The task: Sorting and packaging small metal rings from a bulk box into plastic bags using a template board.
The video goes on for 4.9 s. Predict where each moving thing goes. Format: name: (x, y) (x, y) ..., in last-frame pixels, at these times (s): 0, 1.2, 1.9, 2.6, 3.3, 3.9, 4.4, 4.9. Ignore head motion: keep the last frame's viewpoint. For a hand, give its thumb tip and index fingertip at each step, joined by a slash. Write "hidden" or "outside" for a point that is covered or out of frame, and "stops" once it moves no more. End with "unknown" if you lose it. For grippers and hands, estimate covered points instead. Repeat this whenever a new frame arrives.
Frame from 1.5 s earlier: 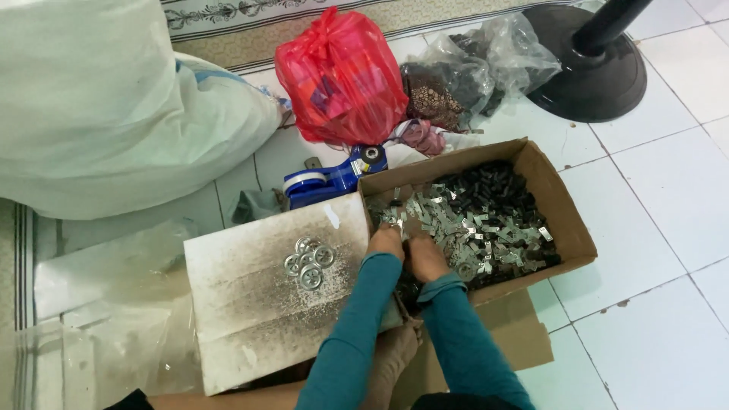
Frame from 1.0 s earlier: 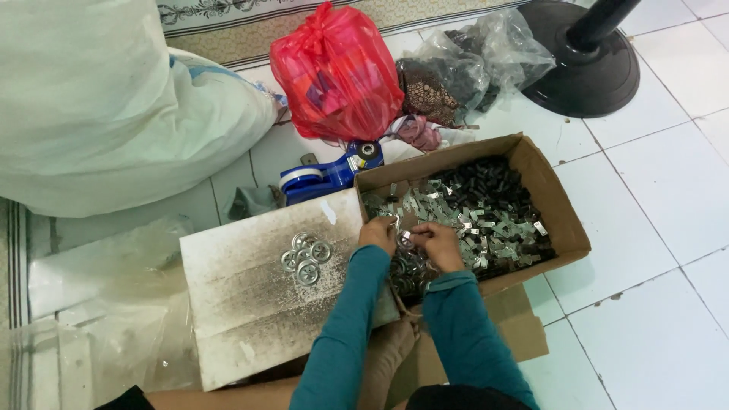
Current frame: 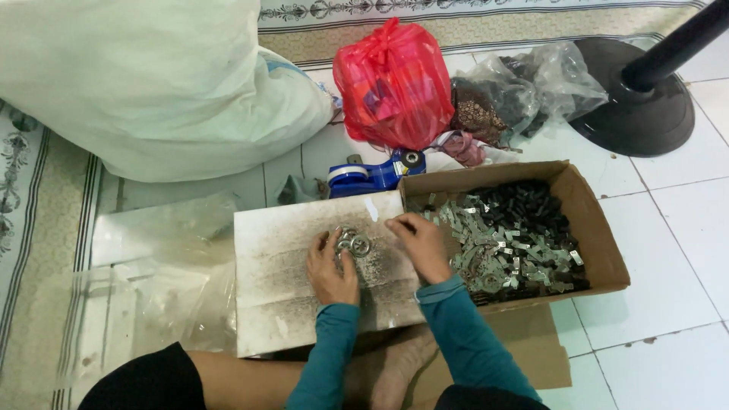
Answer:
small silver metal ring: hidden hidden (439, 247) (435, 243) (438, 241) (429, 247) (368, 240) hidden
left hand: (341, 250)/(338, 228) (433, 243)/(437, 233) (430, 243)/(429, 236) (442, 255)/(431, 227) (436, 254)/(431, 232) (430, 254)/(426, 240) (381, 245)/(382, 225) (437, 260)/(440, 268)
right hand: (387, 225)/(388, 227) (448, 243)/(449, 241) (443, 248)/(447, 247) (444, 244)/(446, 242) (446, 244)/(445, 228) (435, 245)/(438, 235) (420, 226)/(420, 219) (442, 249)/(441, 243)

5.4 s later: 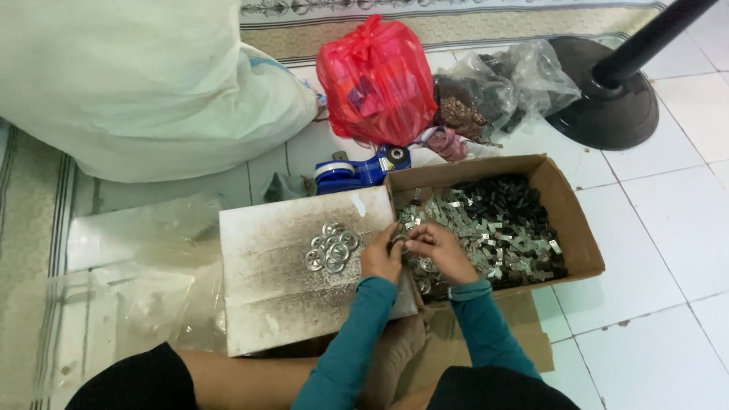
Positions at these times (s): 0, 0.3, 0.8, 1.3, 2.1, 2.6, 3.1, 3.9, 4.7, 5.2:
clear plastic bag: hidden hidden hidden (171, 250) (183, 262) (230, 222) (322, 217) (336, 247) (273, 265) (283, 264)
small silver metal ring: (400, 241) (340, 241) hidden hidden hidden hidden hidden hidden hidden hidden
left hand: (400, 242)/(396, 222) (341, 242)/(339, 226) (300, 242)/(304, 226) (179, 292)/(165, 291) (162, 270)/(152, 256) (192, 222)/(173, 208) (299, 216)/(290, 191) (310, 242)/(324, 228) (242, 243)/(280, 238) (292, 238)/(297, 207)
right hand: (405, 244)/(406, 236) (346, 244)/(346, 237) (312, 227)/(307, 219) (200, 285)/(197, 280) (162, 241)/(175, 202) (245, 205)/(251, 198) (331, 199)/(338, 200) (359, 244)/(359, 236) (339, 279)/(333, 259) (316, 245)/(316, 233)

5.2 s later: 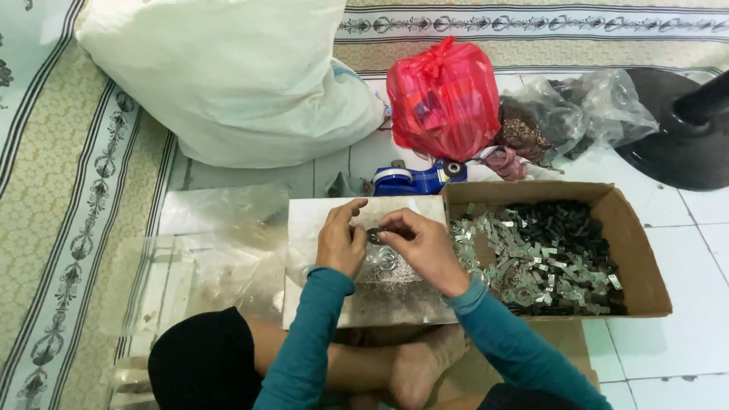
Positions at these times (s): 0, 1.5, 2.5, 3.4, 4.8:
clear plastic bag: (342, 251) (348, 248) (374, 243) (367, 234) (363, 241)
left hand: (355, 227)/(362, 200) (361, 237)/(365, 211) (358, 234)/(365, 209) (341, 238)/(349, 197) (359, 241)/(362, 216)
right hand: (378, 234)/(379, 224) (390, 217)/(384, 204) (394, 264)/(394, 245) (403, 238)/(392, 217) (393, 266)/(404, 251)

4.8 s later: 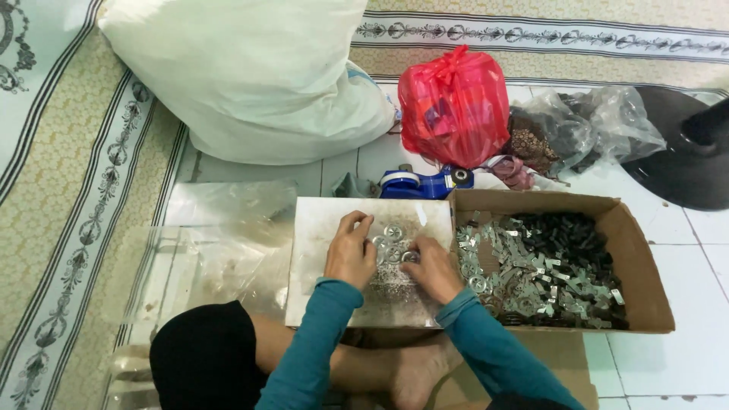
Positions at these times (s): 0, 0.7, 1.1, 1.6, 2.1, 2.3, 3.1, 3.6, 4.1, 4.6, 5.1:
clear plastic bag: (370, 241) (347, 240) (362, 242) (355, 237) (363, 245) (364, 247) (347, 246) (356, 240) (350, 234) (361, 222) (352, 207)
left hand: (367, 241)/(370, 216) (333, 238)/(342, 202) (345, 238)/(352, 203) (330, 235)/(337, 200) (349, 236)/(352, 204) (354, 240)/(360, 212) (332, 232)/(334, 198) (337, 229)/(337, 201) (332, 216)/(335, 184) (342, 207)/(346, 178) (331, 198)/(330, 167)
right hand: (397, 268)/(409, 254) (391, 257)/(398, 239) (416, 225)/(420, 213) (392, 220)/(378, 208) (401, 249)/(392, 226) (405, 257)/(405, 239) (369, 245)/(376, 233) (404, 224)/(404, 212) (377, 234)/(378, 218) (403, 224)/(402, 204) (358, 217)/(366, 157)

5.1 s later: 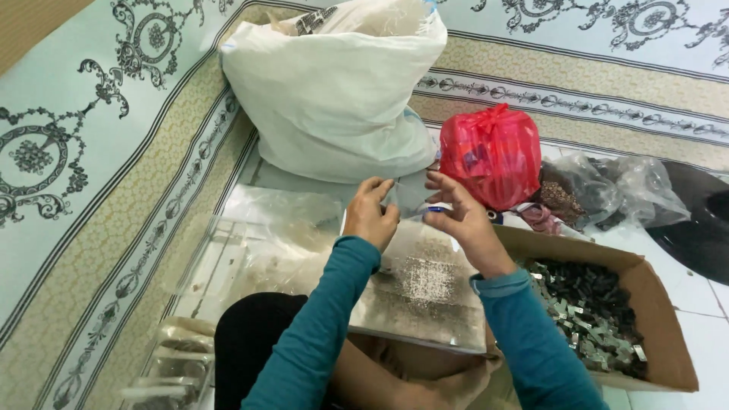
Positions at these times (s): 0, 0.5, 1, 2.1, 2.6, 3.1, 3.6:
clear plastic bag: (404, 216) (404, 229) (424, 191) (424, 273) (425, 264) stops
bunch of silver metal rings: hidden (402, 247) (417, 205) (423, 235) (426, 244) stops
left hand: (389, 205)/(390, 180) (375, 180)/(367, 159) (358, 200)/(361, 189) (414, 286)/(420, 277) (406, 285)/(408, 264) (422, 291)/(416, 289) (404, 276)/(408, 264)
right hand: (419, 218)/(429, 172) (409, 217)/(409, 212) (438, 185)/(435, 185) (451, 292)/(443, 288) (440, 275)/(444, 257) (429, 295)/(430, 277) (438, 271)/(436, 267)

